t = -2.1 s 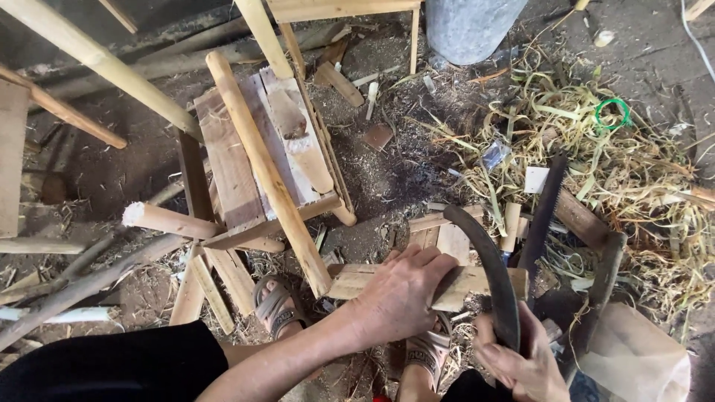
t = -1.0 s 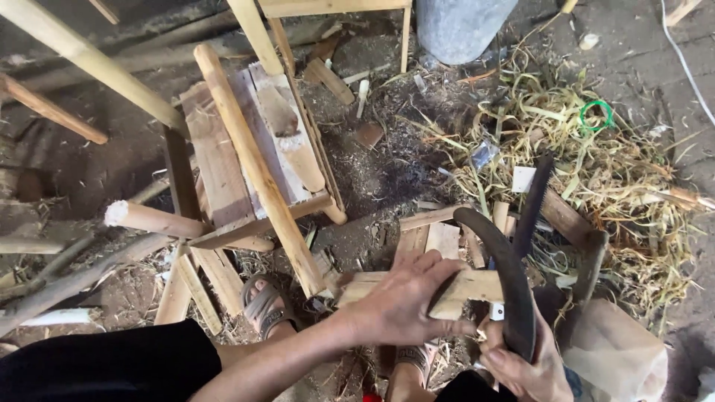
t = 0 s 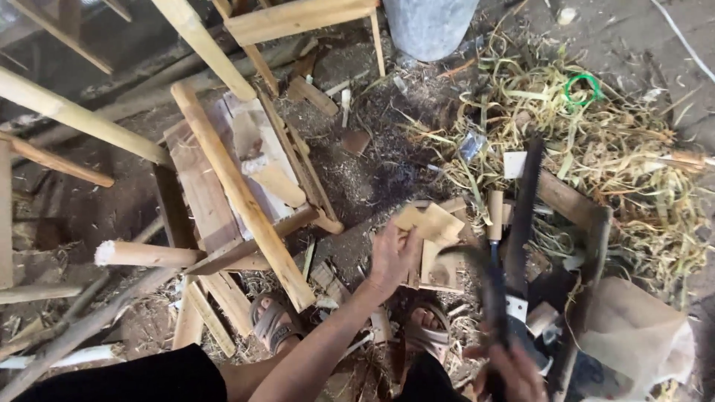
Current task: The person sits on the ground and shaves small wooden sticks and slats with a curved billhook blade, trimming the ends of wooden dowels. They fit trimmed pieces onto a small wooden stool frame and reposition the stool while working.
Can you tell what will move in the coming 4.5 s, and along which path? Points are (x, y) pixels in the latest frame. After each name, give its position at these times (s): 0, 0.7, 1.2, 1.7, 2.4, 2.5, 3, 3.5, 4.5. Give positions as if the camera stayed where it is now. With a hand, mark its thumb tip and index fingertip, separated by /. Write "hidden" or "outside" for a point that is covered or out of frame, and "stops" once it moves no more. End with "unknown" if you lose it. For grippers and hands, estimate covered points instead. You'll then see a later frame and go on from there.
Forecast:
curved billhook blade: (492, 296) (458, 222) (434, 220) (449, 211) (418, 231) (423, 240) (412, 228) (413, 227) (463, 204)
notched wooden plank: (427, 227) (424, 229) (412, 234) (415, 235) (408, 242) (408, 243) (407, 235) (407, 237) (423, 227)
left hand: (416, 230)/(413, 215) (405, 236)/(401, 214) (399, 237)/(407, 233) (405, 239)/(404, 229) (394, 238)/(399, 241) (395, 241)/(400, 233) (385, 231)/(390, 240) (389, 247)/(391, 220) (411, 233)/(412, 218)
right hand: (490, 346)/(478, 328) (458, 278)/(459, 278) (431, 286)/(446, 265) (460, 289)/(462, 269) (430, 292)/(435, 259) (440, 292)/(438, 262) (425, 292)/(428, 259) (429, 290)/(436, 250) (450, 277)/(459, 262)

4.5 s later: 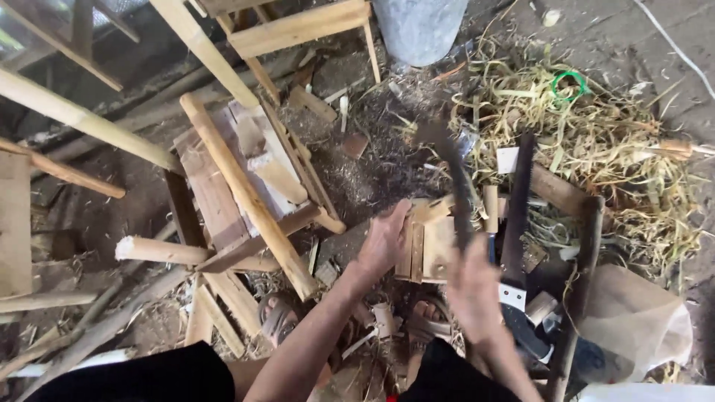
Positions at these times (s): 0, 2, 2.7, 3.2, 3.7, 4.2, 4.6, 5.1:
curved billhook blade: (458, 190) (534, 236) (445, 220) (443, 225) (464, 204) (440, 223) (454, 205) (453, 240)
notched wooden plank: (422, 214) (401, 234) (403, 239) (409, 233) (416, 231) (416, 228) (411, 232) (396, 248)
left hand: (411, 221)/(411, 207) (396, 258)/(391, 231) (415, 239)/(409, 240) (409, 243)/(409, 231) (405, 249)/(404, 238) (411, 250)/(411, 242) (411, 248)/(407, 232) (408, 240)/(404, 245)
right hand: (449, 259)/(457, 245) (523, 266)/(519, 268) (456, 258)/(457, 258) (460, 267)/(456, 253) (464, 256)/(472, 245) (445, 266)/(446, 255) (440, 238)/(461, 205) (454, 283)/(458, 270)

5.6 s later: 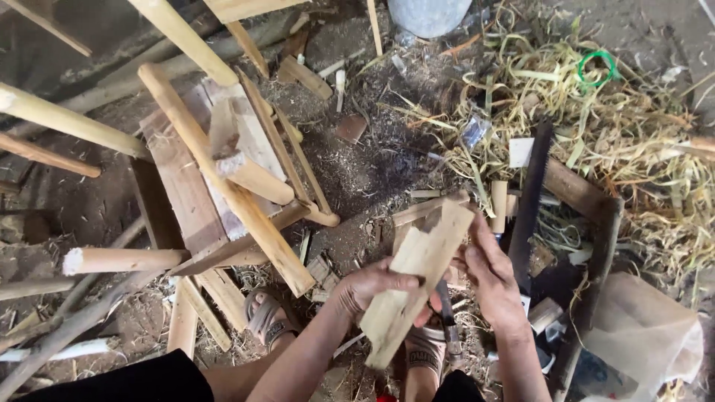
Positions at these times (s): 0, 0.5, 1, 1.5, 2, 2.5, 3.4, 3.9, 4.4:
curved billhook blade: (444, 296) (444, 296) (460, 265) (474, 238) (447, 246) (469, 264) (479, 268) (473, 271) (478, 279)
notched wooden plank: (416, 281) (426, 286) (413, 271) (387, 252) (410, 271) (423, 266) (427, 279) (433, 289) (442, 290)
left hand: (416, 284)/(443, 284) (432, 298)/(438, 287) (415, 280)/(438, 269) (405, 261)/(413, 240) (399, 291)/(430, 250) (402, 273)/(445, 239) (409, 293)/(443, 256) (416, 299)/(458, 261) (407, 297)/(463, 265)
right hand: (467, 253)/(475, 216) (447, 243)/(442, 237) (436, 280)/(446, 251) (461, 288)/(464, 288) (439, 318)/(459, 256) (467, 342)/(459, 273) (475, 348)/(475, 278) (468, 341)/(489, 280) (476, 349)/(503, 259)

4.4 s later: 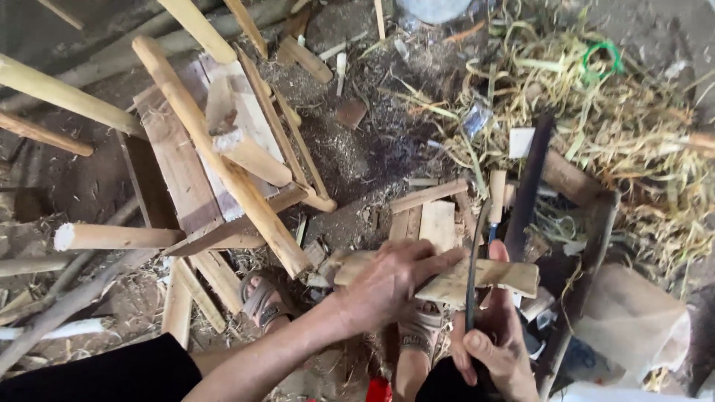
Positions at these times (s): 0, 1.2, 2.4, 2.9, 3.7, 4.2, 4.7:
curved billhook blade: (473, 266) (482, 261) (475, 247) (499, 198) (396, 344) (396, 344) hidden
notched wooden plank: (436, 277) (446, 300) (440, 297) (411, 307) (363, 319) outside outside
left hand: (401, 285)/(457, 252) (416, 317)/(465, 291) (414, 311)/(456, 284) (408, 330)/(409, 295) (369, 341)/(367, 266) outside outside
right hand: (469, 335)/(497, 247) (464, 322)/(494, 267) (466, 318)/(527, 268) (486, 255)/(504, 235) (433, 302)/(456, 320) (359, 187)/(319, 281) (94, 245)/(93, 208)

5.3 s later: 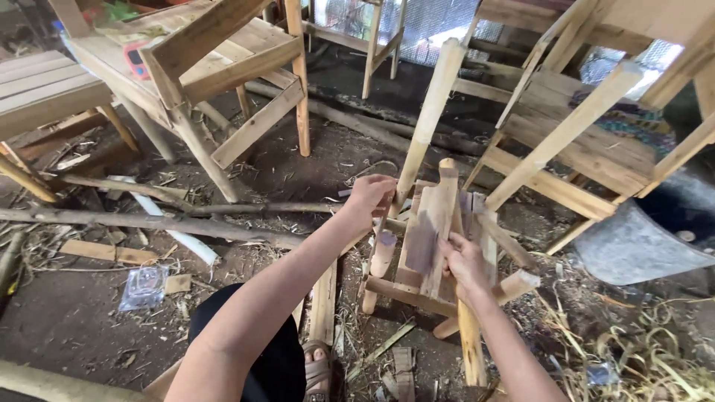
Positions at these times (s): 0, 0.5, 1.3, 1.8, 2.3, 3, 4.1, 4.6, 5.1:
notched wooden plank: (430, 232) (412, 227) (407, 228) (407, 224) (406, 222) (405, 224) (411, 229) stops
round yellowish wooden pole: (461, 279) (461, 279) (461, 279) (461, 279) (461, 279) (459, 267) outside (666, 357) (650, 309)
short flat wooden slat: (505, 242) (505, 242) (505, 242) (505, 242) (505, 242) (505, 242) (520, 248) (455, 177) (306, 257)
left hand: (393, 184)/(394, 180) (394, 225)/(391, 218) (391, 237)/(389, 227) (390, 230)/(386, 211) (397, 229)/(387, 208) (408, 240)/(382, 216) (513, 228)/(511, 236) (461, 201)/(456, 177) (312, 276)/(308, 265)
right hand: (444, 244)/(443, 238) (422, 239)/(429, 230) (410, 244)/(425, 218) (411, 241)/(419, 218) (411, 238)/(419, 221) (441, 261)/(464, 236) outside unknown

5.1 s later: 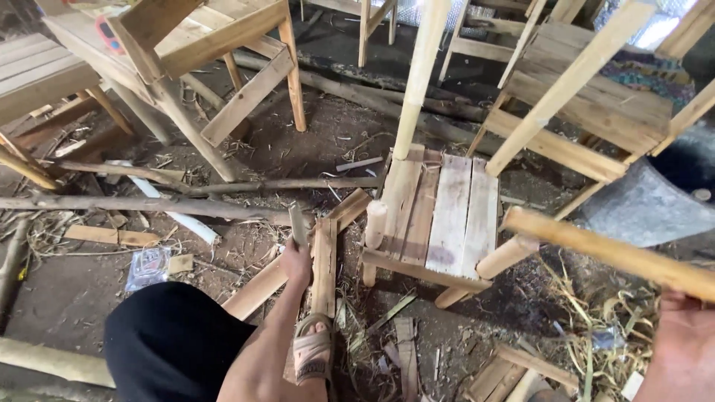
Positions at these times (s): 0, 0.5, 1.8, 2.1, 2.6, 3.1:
round yellowish wooden pole: (648, 265) (568, 242) (552, 242) (549, 238) (547, 227) (542, 207)
short flat wooden slat: (298, 229) (323, 239) stops
left hand: (305, 247)/(301, 237) (359, 175)/(381, 177) (357, 179)/(379, 182) (359, 178)/(382, 181) (373, 187)/(381, 182) (373, 186)/(379, 182)
right hand: outside/(712, 270) (580, 233)/(579, 239) (560, 229)/(561, 233) (559, 225)/(564, 228) (563, 217)/(562, 219) (553, 197)/(554, 203)

